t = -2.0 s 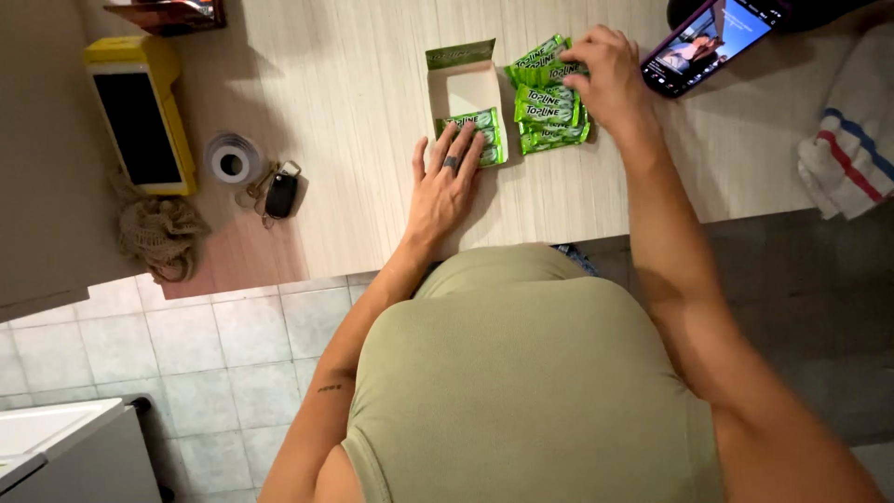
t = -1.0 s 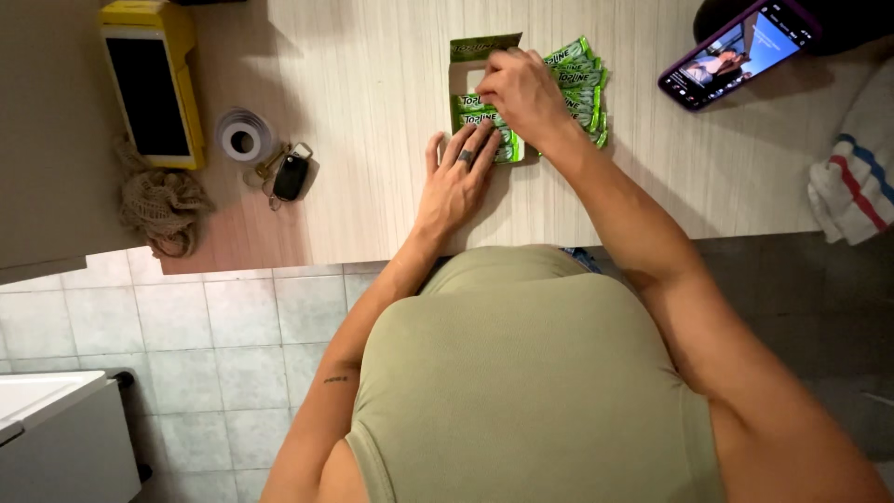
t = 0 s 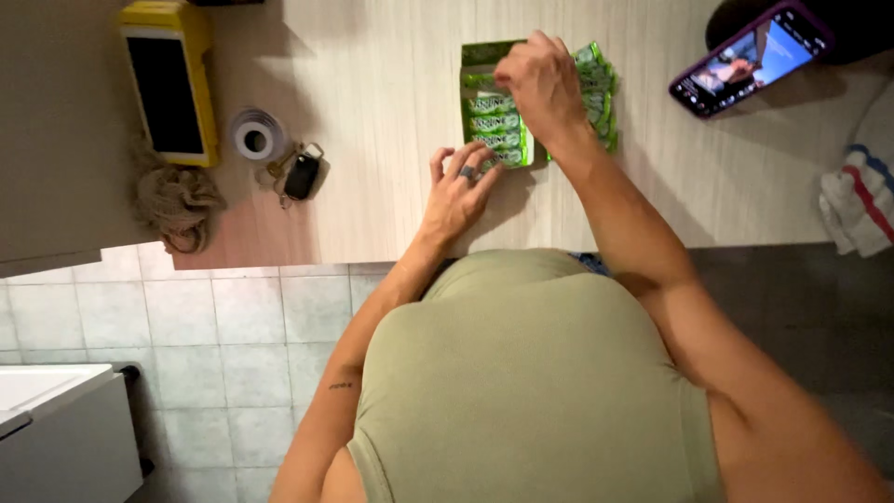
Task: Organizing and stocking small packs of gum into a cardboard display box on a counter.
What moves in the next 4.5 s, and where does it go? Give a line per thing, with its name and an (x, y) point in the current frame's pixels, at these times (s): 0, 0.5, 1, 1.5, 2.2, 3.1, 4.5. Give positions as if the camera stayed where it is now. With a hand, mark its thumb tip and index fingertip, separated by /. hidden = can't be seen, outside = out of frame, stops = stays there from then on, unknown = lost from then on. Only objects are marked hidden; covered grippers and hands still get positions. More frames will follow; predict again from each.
green Topline gum pack: hidden (568, 196) (572, 194) (574, 199) (492, 161) stops
left hand: (482, 168)/(497, 167) (485, 166)/(499, 163) (495, 169)/(503, 149) (495, 168)/(502, 147) (473, 167)/(483, 161) (472, 167)/(486, 168) (471, 173)/(470, 143)
right hand: (499, 71)/(496, 78) (505, 75)/(496, 77) (580, 196)/(584, 183) (574, 210)/(579, 193) (492, 163)/(495, 158) (494, 131)/(493, 126) (533, 116)/(533, 104)

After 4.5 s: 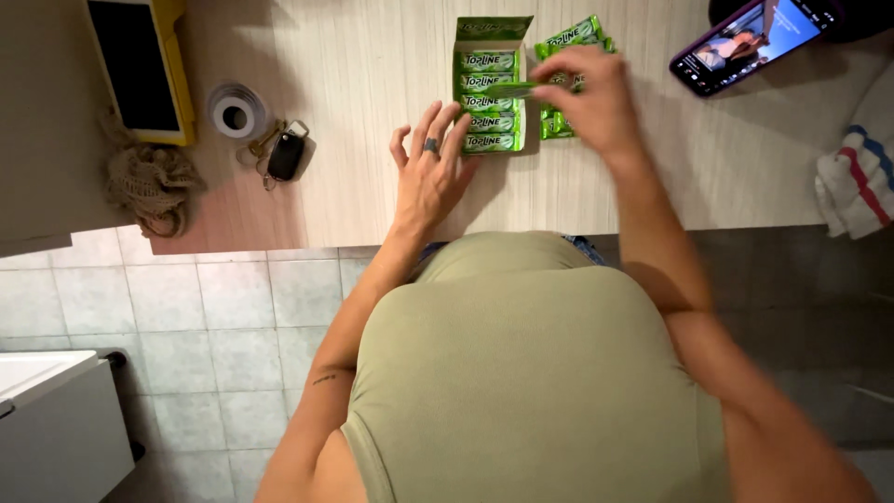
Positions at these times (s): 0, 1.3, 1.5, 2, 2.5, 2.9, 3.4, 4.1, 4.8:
green Topline gum pack: (514, 89) (489, 102) stops
green Topline gum pack: hidden (580, 61) (535, 53) (487, 81) stops
green Topline gum pack: hidden hidden hidden hidden hidden hidden (586, 58) (601, 55) (496, 50)
left hand: (466, 152)/(465, 120) (476, 161)/(474, 124) (476, 160)/(476, 124) (489, 159)/(481, 100) (484, 167)/(449, 103) (486, 168)/(454, 105) (479, 161)/(448, 105) (474, 159)/(446, 105) (469, 153)/(450, 108)
right hand: (532, 91)/(532, 78) (590, 85)/(594, 78) (559, 64)/(557, 45) (512, 68)/(508, 53) (701, 93)/(736, 64) (641, 96)/(653, 77) (593, 62)/(598, 33) (617, 56)/(621, 47) (513, 44)/(517, 35)

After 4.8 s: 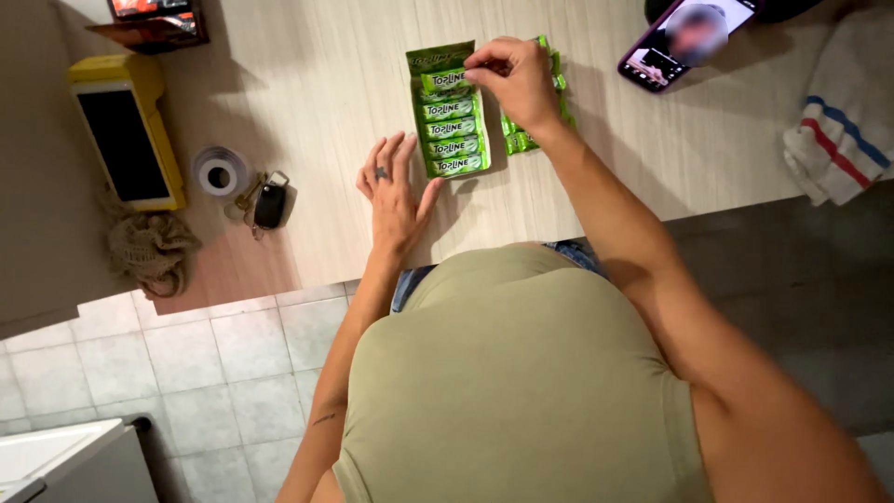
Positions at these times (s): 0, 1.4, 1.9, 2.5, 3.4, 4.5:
green Topline gum pack: hidden (521, 59) (525, 55) (472, 134) (458, 162) (466, 160)
green Topline gum pack: hidden (516, 45) (520, 49) (413, 134) (418, 143) (453, 143)
left hand: (439, 178)/(414, 140) (439, 177)/(420, 141) (436, 172)/(418, 139) (395, 150)/(389, 134) (409, 166)/(400, 143) (434, 144)/(439, 141)
right hand: (462, 74)/(463, 65) (524, 69)/(529, 41) (533, 61)/(535, 45) (493, 132)/(490, 125) (464, 157)/(467, 156) (525, 140)/(526, 135)

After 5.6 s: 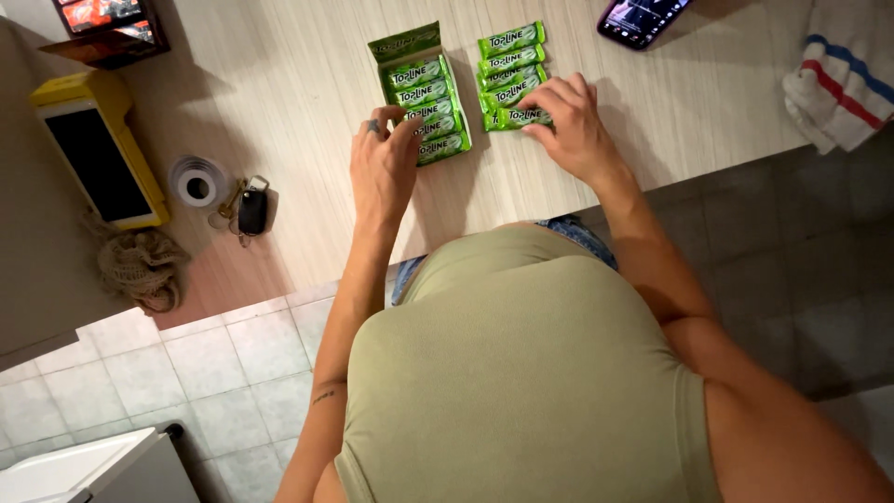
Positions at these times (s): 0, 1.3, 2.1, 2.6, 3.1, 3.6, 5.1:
green Topline gum pack: (524, 116) (426, 113) stops
green Topline gum pack: (513, 60) (513, 60) (511, 63) (425, 69) (418, 93) stops
green Topline gum pack: (511, 39) (511, 39) (511, 39) (511, 39) (511, 39) (511, 39) (405, 79)
left hand: (412, 135)/(419, 121) (443, 154)/(444, 137) (443, 159)/(446, 140) (442, 154)/(445, 140) (437, 151)/(439, 148) (447, 158)/(444, 135) (470, 165)/(433, 102)
right hand: (523, 132)/(522, 109) (444, 117)/(434, 118) (514, 75)/(510, 59) (445, 64)/(443, 62) (415, 102)/(419, 93) (459, 58)/(458, 57) (414, 64)/(400, 66)

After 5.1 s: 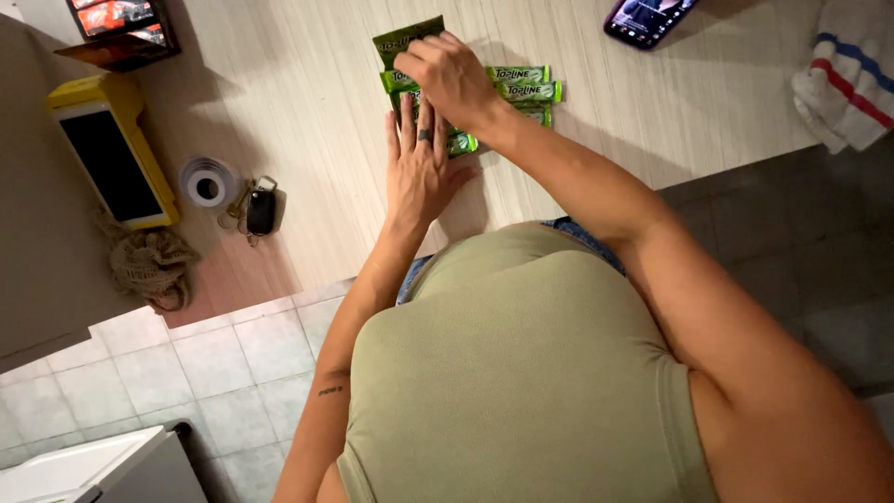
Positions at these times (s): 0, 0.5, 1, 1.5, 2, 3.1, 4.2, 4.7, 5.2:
green Topline gum pack: (532, 92) (532, 92) (532, 92) (529, 93) (502, 94) (442, 147) stops
green Topline gum pack: hidden hidden hidden (510, 103) (510, 103) (507, 98) (450, 100) (429, 126) (433, 129)
left hand: (475, 165)/(438, 102) (473, 163)/(438, 98) (460, 163)/(440, 94) (433, 168)/(404, 111) (443, 166)/(447, 134) (432, 163)/(439, 157) (430, 159)/(439, 149) (433, 154)/(440, 151) (438, 157)/(445, 142)
right hand: (419, 64)/(405, 67) (414, 79)/(413, 64) (438, 76)/(431, 76) (539, 99)/(539, 73) (521, 99)/(520, 93) (494, 101)/(495, 96) (465, 103)/(467, 95) (442, 120)/(440, 116) (448, 118)/(446, 118)

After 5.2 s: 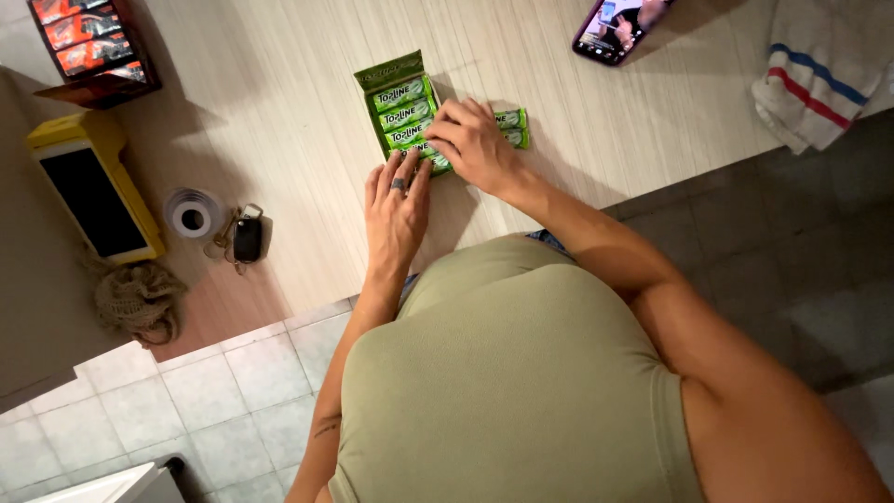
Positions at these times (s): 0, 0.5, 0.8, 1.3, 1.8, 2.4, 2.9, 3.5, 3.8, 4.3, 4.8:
green Topline gum pack: (501, 120) (501, 120) (499, 126) (455, 114) (406, 120) stops
green Topline gum pack: (506, 138) (506, 138) (506, 138) (506, 138) (506, 138) (506, 138) (511, 148) (512, 158) (498, 150) (385, 120) (381, 115)
left hand: (423, 178)/(429, 165) (417, 182)/(428, 157) (429, 180)/(435, 157) (422, 185)/(430, 157) (418, 182)/(431, 155) (421, 180)/(431, 155) (424, 182)/(430, 155) (420, 190)/(426, 169) (412, 192)/(412, 170) (409, 191)/(394, 162) (404, 194)/(382, 161)
right hand: (431, 141)/(429, 141) (497, 123)/(500, 104) (516, 136)/(519, 117) (480, 113)/(467, 95) (424, 110)/(413, 106) (437, 130)/(422, 121) (513, 145)/(519, 126) (496, 158)/(509, 138) (492, 146)/(503, 138) (400, 107)/(380, 102) (408, 114)/(392, 106)

